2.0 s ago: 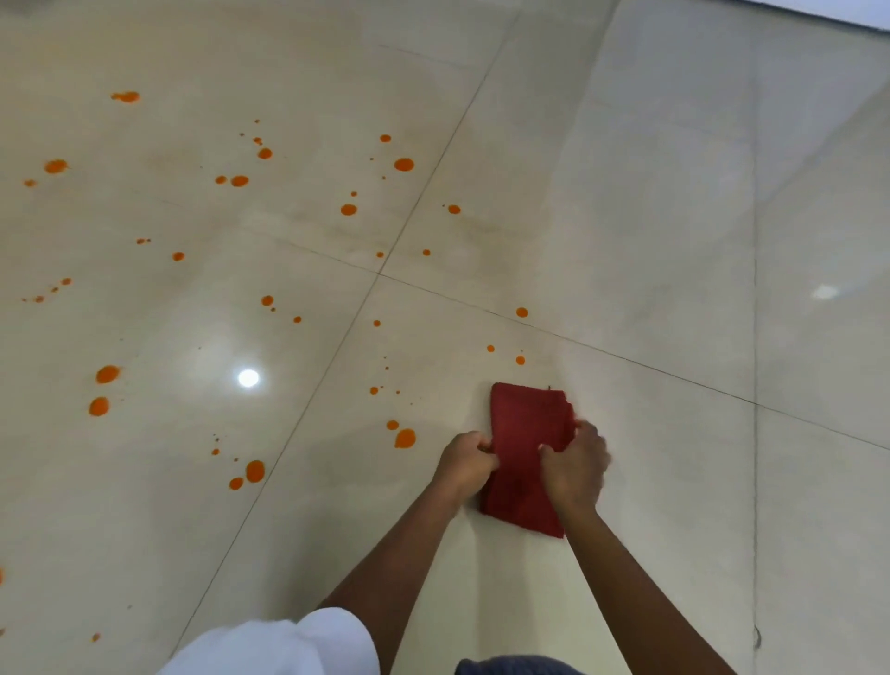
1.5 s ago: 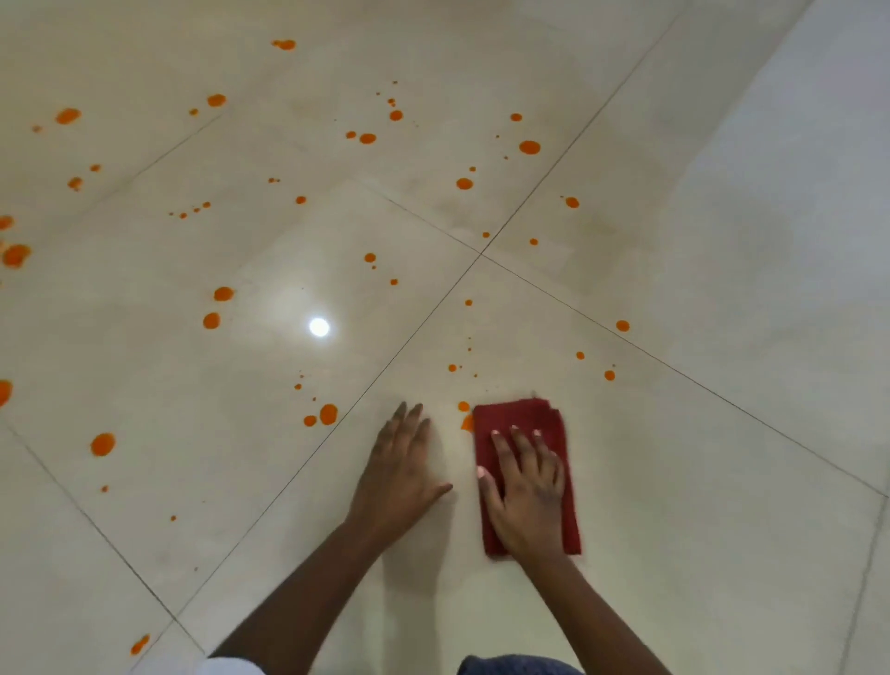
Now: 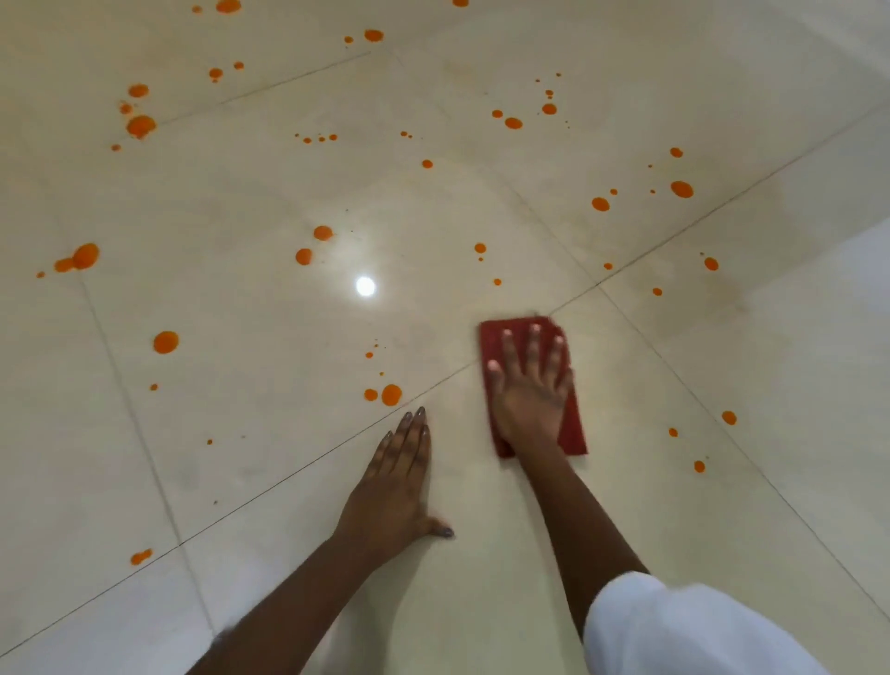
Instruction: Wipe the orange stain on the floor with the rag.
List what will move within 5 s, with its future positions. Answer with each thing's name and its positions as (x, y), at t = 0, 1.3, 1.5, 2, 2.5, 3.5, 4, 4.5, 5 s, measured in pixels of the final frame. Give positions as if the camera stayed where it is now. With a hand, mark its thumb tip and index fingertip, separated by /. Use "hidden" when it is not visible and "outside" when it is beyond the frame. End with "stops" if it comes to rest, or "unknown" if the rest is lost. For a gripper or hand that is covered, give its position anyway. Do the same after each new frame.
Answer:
folded red rag: (533, 387) (406, 344) (345, 450) (248, 504) (191, 507) (208, 491) (255, 430) (285, 389) (252, 403)
left hand: (461, 536)/(415, 437) (343, 522)/(280, 423) (303, 543)/(232, 453) (225, 586)/(146, 531) (164, 622)/(42, 568) (190, 553)/(79, 504) (224, 534)/(126, 477) (209, 469)/(135, 411) (215, 445)/(97, 389)
right hand: (496, 364)/(514, 330) (366, 334)/(369, 299) (294, 445)/(300, 404) (184, 531)/(175, 491) (130, 542)/(106, 509) (148, 522)/(147, 484) (201, 448)/(184, 412) (230, 410)/(226, 363) (202, 422)/(198, 388)

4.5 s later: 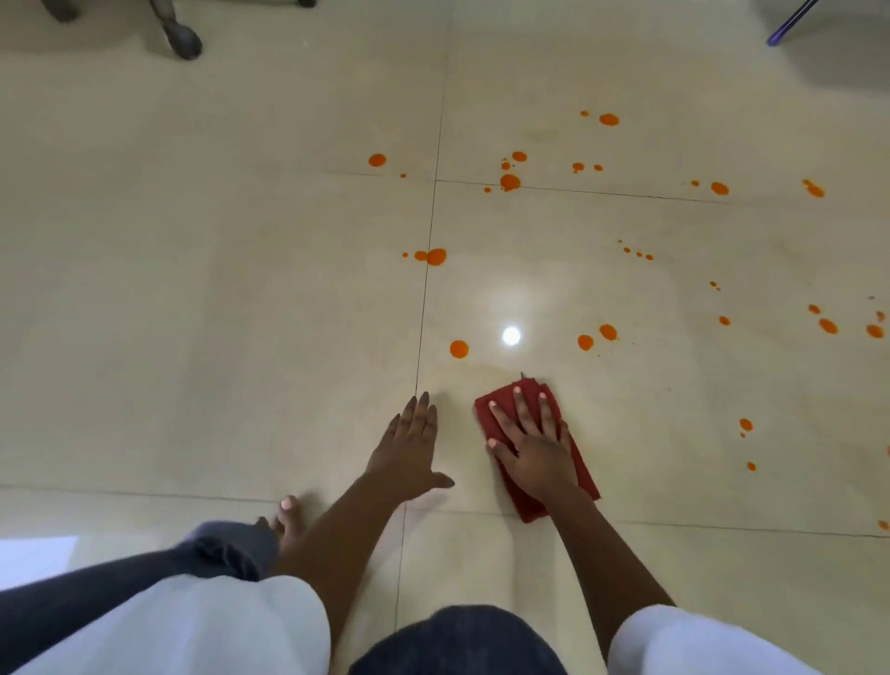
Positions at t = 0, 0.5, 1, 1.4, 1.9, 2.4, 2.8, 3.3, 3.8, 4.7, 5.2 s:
folded red rag: (537, 448) (505, 442) (476, 350) (488, 338) (607, 367) (616, 407) (627, 419) (569, 414) (488, 373) (462, 266) (479, 287)
left hand: (457, 473)/(432, 396) (464, 455)/(418, 365) (448, 422)/(414, 360) (450, 420)/(424, 332) (517, 414)/(499, 324) (538, 420)/(525, 325) (540, 419)/(524, 332) (504, 418)/(489, 333) (433, 390)/(416, 314) (395, 332)/(366, 259) (398, 324)/(371, 278)
right hand: (491, 438)/(499, 397) (464, 432)/(466, 400) (436, 341)/(435, 315) (450, 327)/(451, 301) (584, 340)/(602, 319) (597, 374)/(620, 353) (606, 385)/(628, 367) (539, 384)/(559, 359) (451, 374)/(455, 350) (432, 258)/(437, 235) (450, 271)/(460, 254)

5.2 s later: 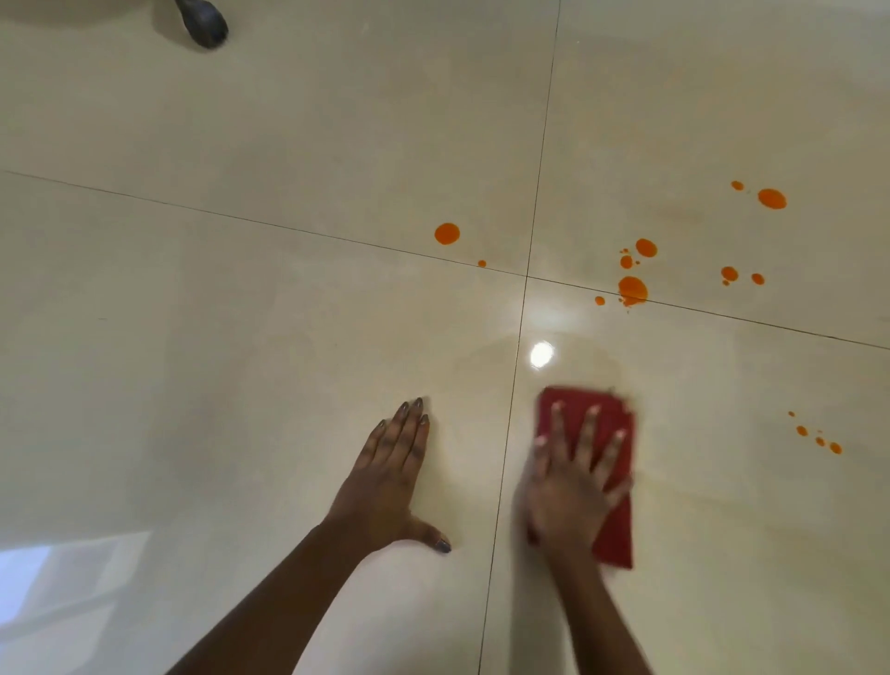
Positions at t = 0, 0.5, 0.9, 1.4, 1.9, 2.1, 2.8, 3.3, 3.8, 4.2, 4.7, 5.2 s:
folded red rag: (583, 475) (479, 446) (563, 469) (514, 460) (525, 384) (471, 340) (479, 300) (471, 301) (614, 319) (634, 314) (676, 426) (659, 539)
left hand: (461, 540)/(422, 422) (446, 494)/(408, 379) (449, 494)/(410, 379) (444, 460)/(420, 369) (436, 380)/(404, 287) (420, 353)/(387, 258) (417, 354)/(397, 261) (418, 354)/(395, 260) (506, 400)/(494, 291) (507, 401)/(493, 292) (511, 397)/(495, 292) (578, 480)/(593, 373)
right hand: (541, 440)/(555, 406) (426, 438)/(429, 398) (516, 436)/(531, 397) (460, 443)/(467, 403) (481, 358)/(492, 332) (424, 324)/(424, 296) (449, 273)/(462, 249) (426, 287)/(431, 258) (586, 293)/(597, 264) (611, 285)/(621, 259) (656, 381)/(686, 356) (636, 486)/(662, 460)

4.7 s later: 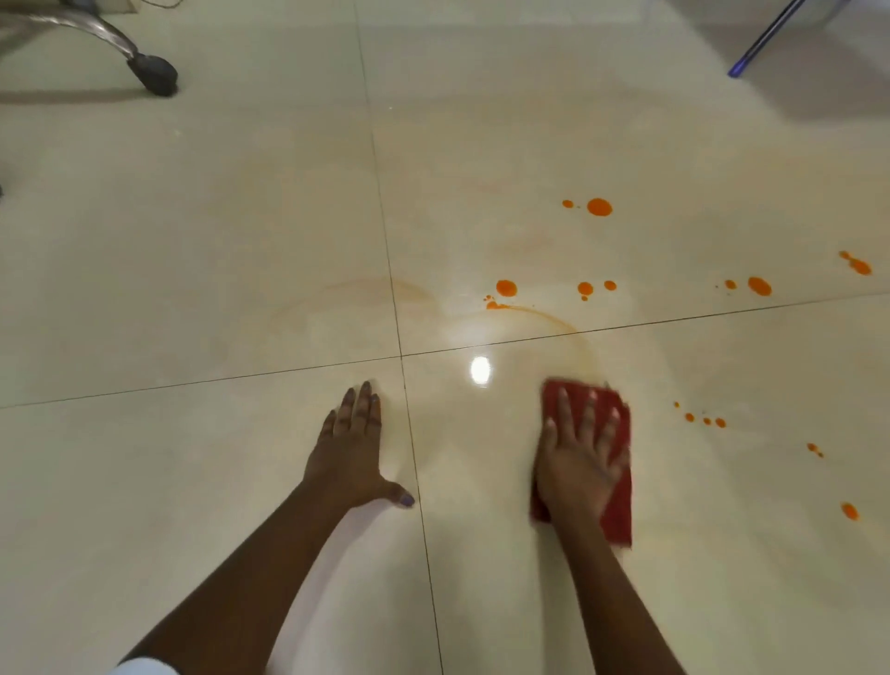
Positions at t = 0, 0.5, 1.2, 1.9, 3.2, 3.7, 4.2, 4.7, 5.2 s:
folded red rag: (583, 459) (602, 589) (737, 550) (669, 438) (829, 661) outside outside outside outside
left hand: (418, 494)/(371, 387) (508, 559)/(490, 437) (589, 546)/(582, 422) (587, 543)/(583, 421) outside/(682, 531) (668, 667)/(672, 535) outside/(715, 585) outside/(757, 601) outside/(794, 573)
right hand: (551, 421)/(570, 386) (564, 541)/(581, 499) (707, 497)/(732, 467) (634, 405)/(646, 373) (787, 602)/(797, 561) (723, 644)/(748, 646) outside outside/(784, 659) (837, 670)/(837, 630)

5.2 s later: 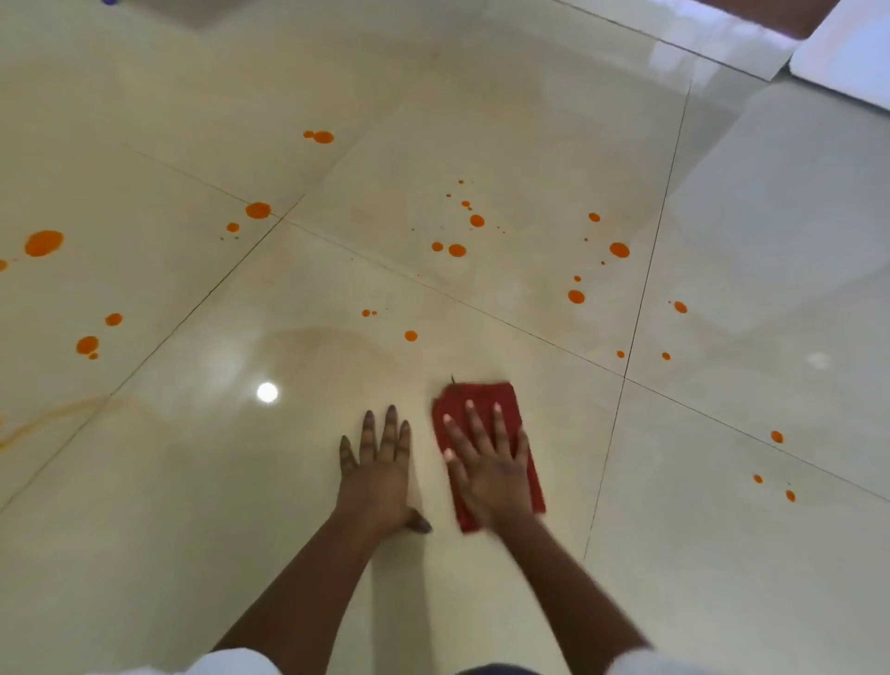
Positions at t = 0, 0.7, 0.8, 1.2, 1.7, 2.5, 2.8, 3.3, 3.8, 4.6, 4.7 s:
folded red rag: (488, 455) (629, 509) (595, 495) (612, 503) (698, 552) (694, 427) (734, 456) (650, 494) (647, 425) (627, 361) (666, 335)
left hand: (431, 522)/(402, 417) (532, 518)/(528, 412) (532, 531)/(527, 419) (572, 542)/(545, 428) (626, 535)/(619, 423) (642, 534)/(632, 426) (632, 538)/(622, 425) (590, 478)/(579, 409) (596, 426)/(577, 359) (592, 423)/(577, 342) (595, 424)/(576, 348)
right hand: (447, 456)/(447, 422) (597, 476)/(631, 452) (555, 473)/(569, 443) (576, 483)/(588, 451) (669, 517)/(685, 495) (667, 412)/(672, 383) (704, 434)/(715, 407) (617, 474)/(622, 438) (618, 408)/(629, 377) (598, 347)/(596, 327) (643, 320)/(649, 300)

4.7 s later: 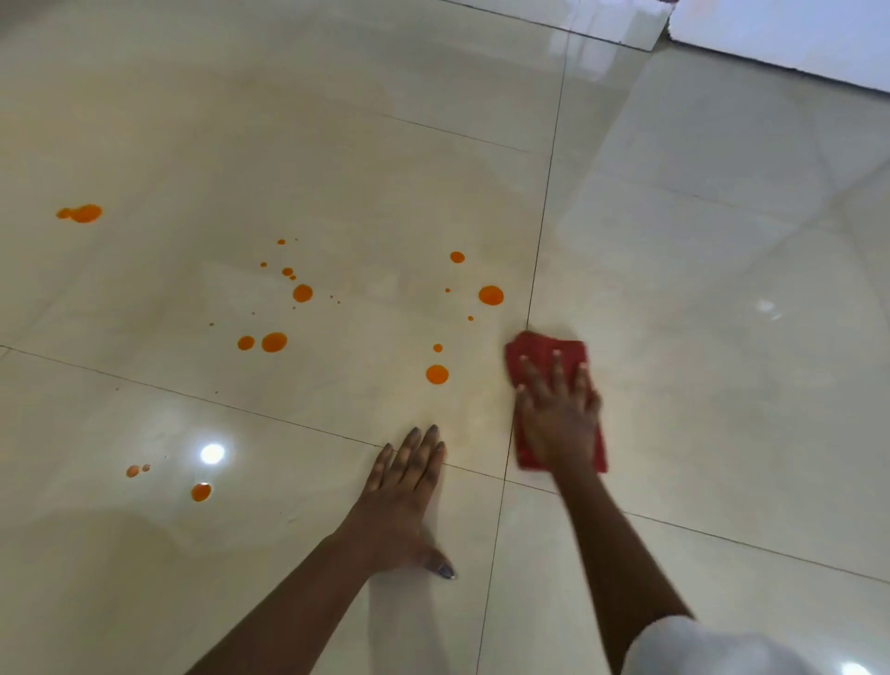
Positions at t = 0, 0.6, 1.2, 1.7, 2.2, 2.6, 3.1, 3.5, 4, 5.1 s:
folded red rag: (556, 402) (543, 458) (439, 362) (482, 293) (495, 309) (519, 392) (460, 371) (532, 336) (447, 403) (218, 540)
left hand: (464, 569)/(444, 446) (466, 569)/(431, 465) (424, 496)/(373, 409) (425, 496)/(381, 389) (427, 496)/(377, 422) (423, 490)/(366, 384) (450, 503)/(403, 385) (452, 502)/(411, 385) (432, 494)/(376, 391) (107, 654)/(34, 541)
right hand: (526, 388)/(532, 357) (513, 435)/(522, 403) (403, 360)/(398, 333) (454, 284)/(458, 260) (472, 291)/(483, 267) (490, 375)/(496, 344) (434, 363)/(428, 333) (506, 323)/(507, 298) (413, 398)/(405, 367) (154, 560)/(151, 515)

